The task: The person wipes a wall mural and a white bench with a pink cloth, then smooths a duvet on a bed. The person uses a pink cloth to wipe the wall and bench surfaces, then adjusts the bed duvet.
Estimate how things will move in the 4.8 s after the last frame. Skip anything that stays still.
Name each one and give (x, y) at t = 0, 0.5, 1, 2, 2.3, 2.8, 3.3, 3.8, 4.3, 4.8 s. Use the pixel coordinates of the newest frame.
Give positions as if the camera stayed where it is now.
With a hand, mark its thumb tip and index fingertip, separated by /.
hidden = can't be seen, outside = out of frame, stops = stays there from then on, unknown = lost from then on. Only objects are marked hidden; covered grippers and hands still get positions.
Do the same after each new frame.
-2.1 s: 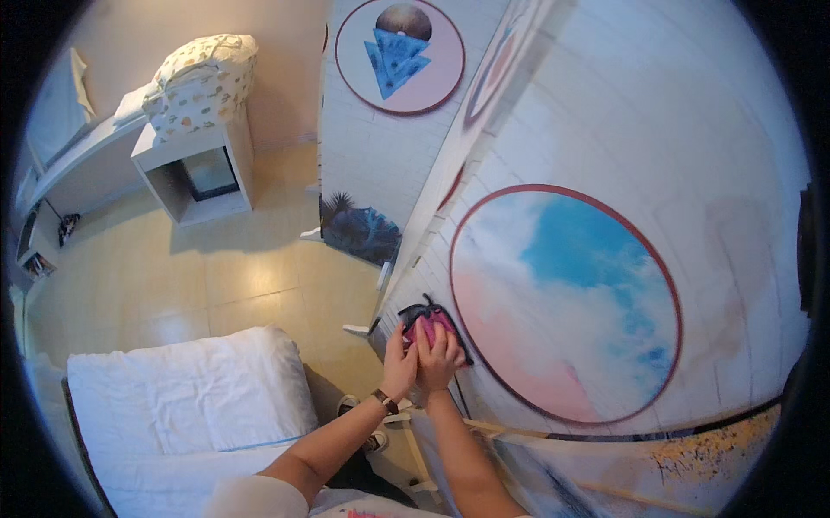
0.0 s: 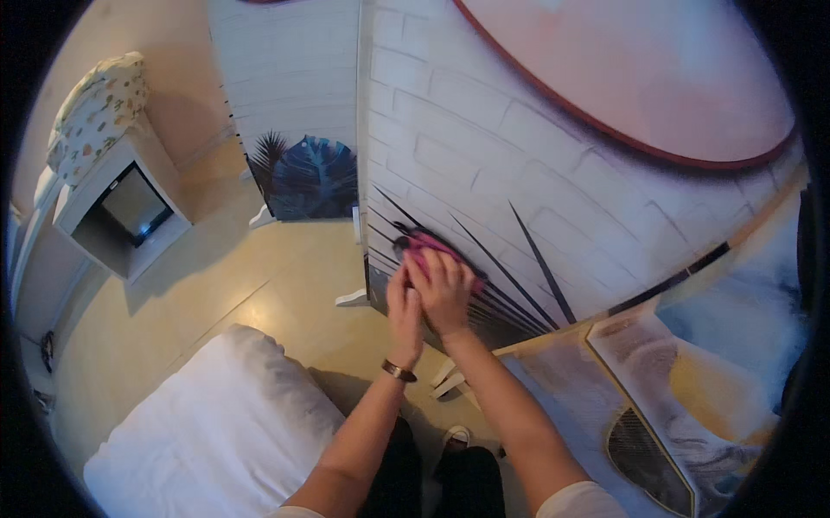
pink and dark gray cloth: (434, 256) (425, 318) (477, 321) (427, 328) (472, 357) (575, 373) (608, 380) hidden hidden hidden
left hand: (420, 293)/(413, 269) (417, 314)/(420, 318) (471, 326)/(459, 316) (412, 326)/(418, 326) (460, 352)/(466, 355) (549, 373)/(537, 347) (589, 380)/(589, 361) unknown
right hand: (419, 278)/(413, 255) (428, 341)/(417, 320) (466, 331)/(477, 318) (421, 346)/(417, 332) (462, 356)/(455, 347) (556, 407)/(564, 394) (587, 405)/(595, 389) unknown

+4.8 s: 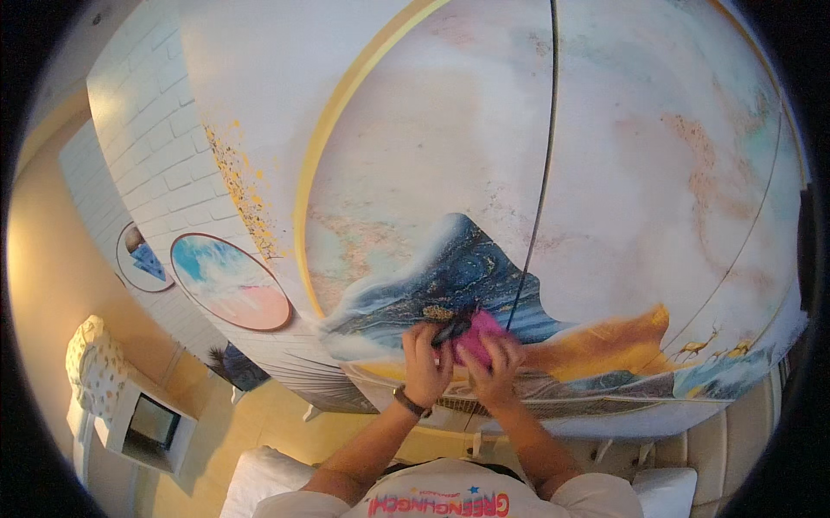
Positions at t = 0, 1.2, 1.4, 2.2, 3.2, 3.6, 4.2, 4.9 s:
pink and dark gray cloth: (471, 337) (389, 357) (358, 330) (485, 350) (400, 371) (457, 401) (398, 400) (375, 398)
left hand: (445, 343)/(435, 326) (371, 361)/(362, 352) (338, 334)/(321, 332) (466, 355)/(452, 358) (394, 384)/(382, 374) (453, 408)/(462, 401) (392, 409)/(396, 403) (372, 409)/(375, 401)
right hand: (471, 359)/(463, 349) (404, 378)/(389, 366) (369, 358)/(351, 346) (492, 372)/(484, 363) (411, 388)/(398, 380) (465, 412)/(459, 405) (414, 412)/(406, 406) (388, 412)/(381, 406)

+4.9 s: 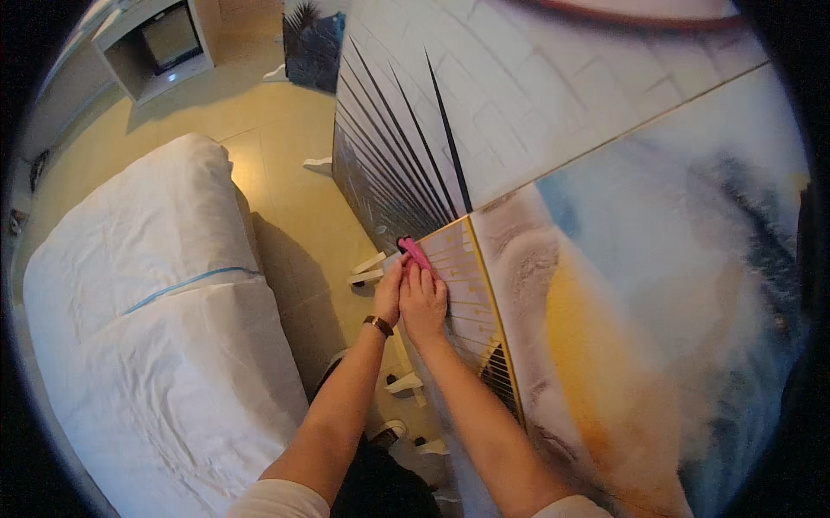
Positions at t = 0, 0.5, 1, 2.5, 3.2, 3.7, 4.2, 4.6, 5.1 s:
pink and dark gray cloth: (416, 255) (426, 368) (550, 454) outside outside hidden outside outside (554, 508)
left hand: (396, 262)/(409, 254) (421, 363)/(423, 362) (544, 450)/(540, 440) outside outside unknown
right hand: (409, 290)/(412, 274) (421, 391)/(422, 379) (531, 487)/(540, 479) outside outside unknown

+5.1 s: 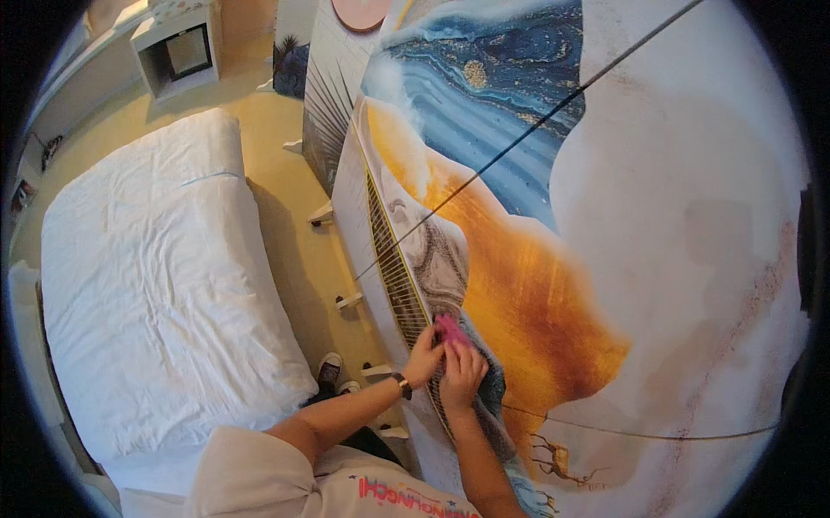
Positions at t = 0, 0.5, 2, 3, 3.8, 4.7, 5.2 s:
pink and dark gray cloth: (449, 332) (408, 297) (375, 282) (435, 356) (586, 491) (592, 467) outside
left hand: (445, 341)/(444, 329) (403, 306)/(401, 291) (375, 292)/(376, 283) (431, 361)/(430, 350) (566, 501)/(589, 491) (571, 471)/(589, 453) outside
right hand: (448, 358)/(450, 342) (408, 323)/(406, 305) (376, 303)/(375, 290) (429, 383)/(431, 374) (554, 507)/(564, 503) (565, 491)/(585, 486) outside

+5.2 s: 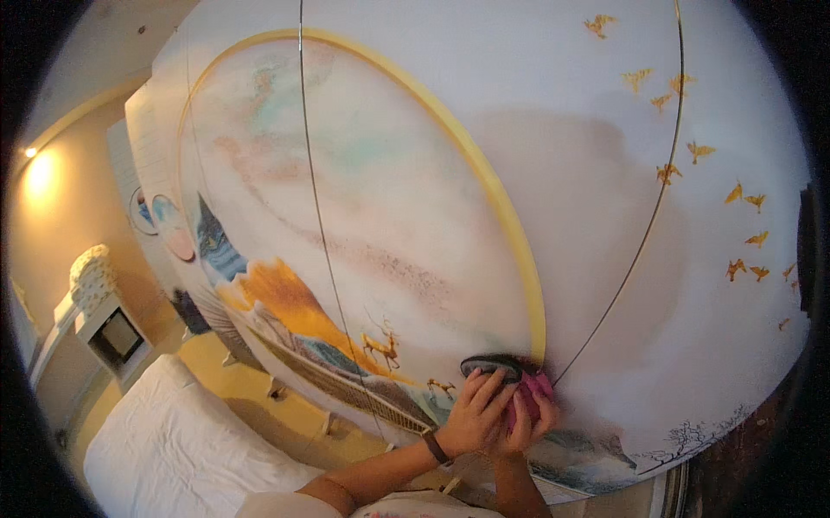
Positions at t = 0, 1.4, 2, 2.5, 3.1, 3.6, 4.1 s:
pink and dark gray cloth: (517, 386) (405, 394) (496, 411) (453, 403) (433, 430) (382, 402) (471, 449)
left hand: (503, 408)/(511, 381) (423, 415)/(409, 393) (490, 429)/(488, 409) (463, 422)/(442, 399) (446, 449)/(430, 430) (401, 419)/(378, 402) (485, 463)/(466, 448)
right hand: (499, 405)/(520, 392) (418, 415)/(411, 402) (496, 434)/(492, 429) (464, 427)/(456, 416) (445, 449)/(438, 440) (395, 424)/(387, 412) (482, 465)/(476, 459)

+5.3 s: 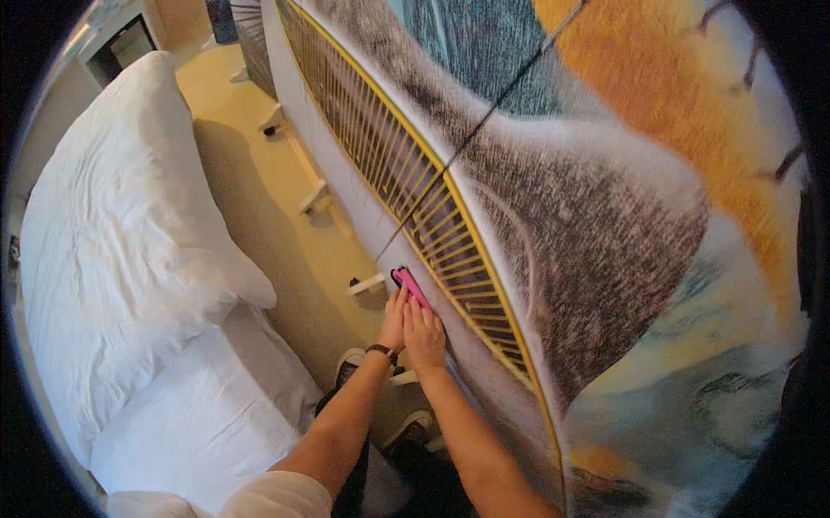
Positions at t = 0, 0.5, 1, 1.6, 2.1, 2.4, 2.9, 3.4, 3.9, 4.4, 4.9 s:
pink and dark gray cloth: (410, 286) (466, 382) (460, 396) (597, 484) outside outside hidden (705, 506) (546, 499) (460, 390) (426, 322)
left hand: (418, 311)/(405, 281) (471, 404)/(463, 371) (461, 413)/(457, 385) (571, 487)/(602, 475) outside unknown
right hand: (412, 323)/(411, 304) (465, 415)/(469, 401) (458, 425)/(459, 415) (572, 509)/(584, 506) outside unknown

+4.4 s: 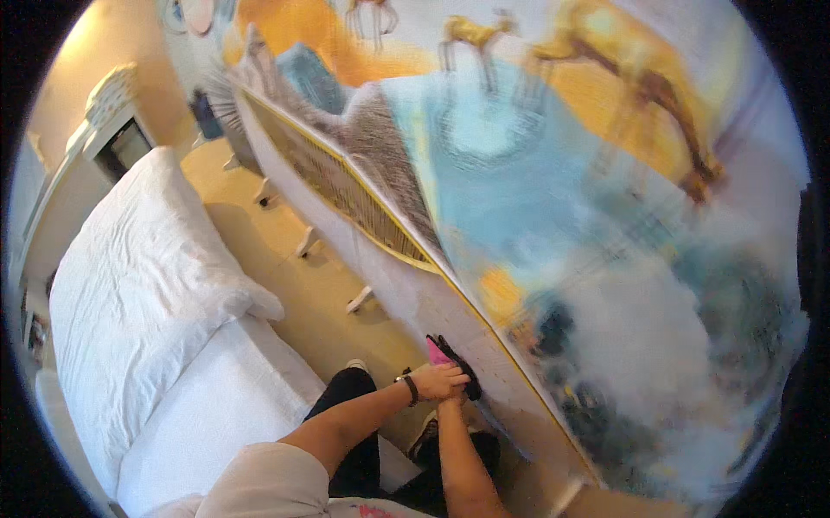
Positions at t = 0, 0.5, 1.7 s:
pink and dark gray cloth: (449, 361) (373, 273) (144, 181)
left hand: (448, 392)/(455, 387) (380, 292)/(372, 268) (153, 155)/(145, 141)
right hand: (461, 373)/(456, 366) (390, 288)/(391, 281) (162, 199)/(156, 187)

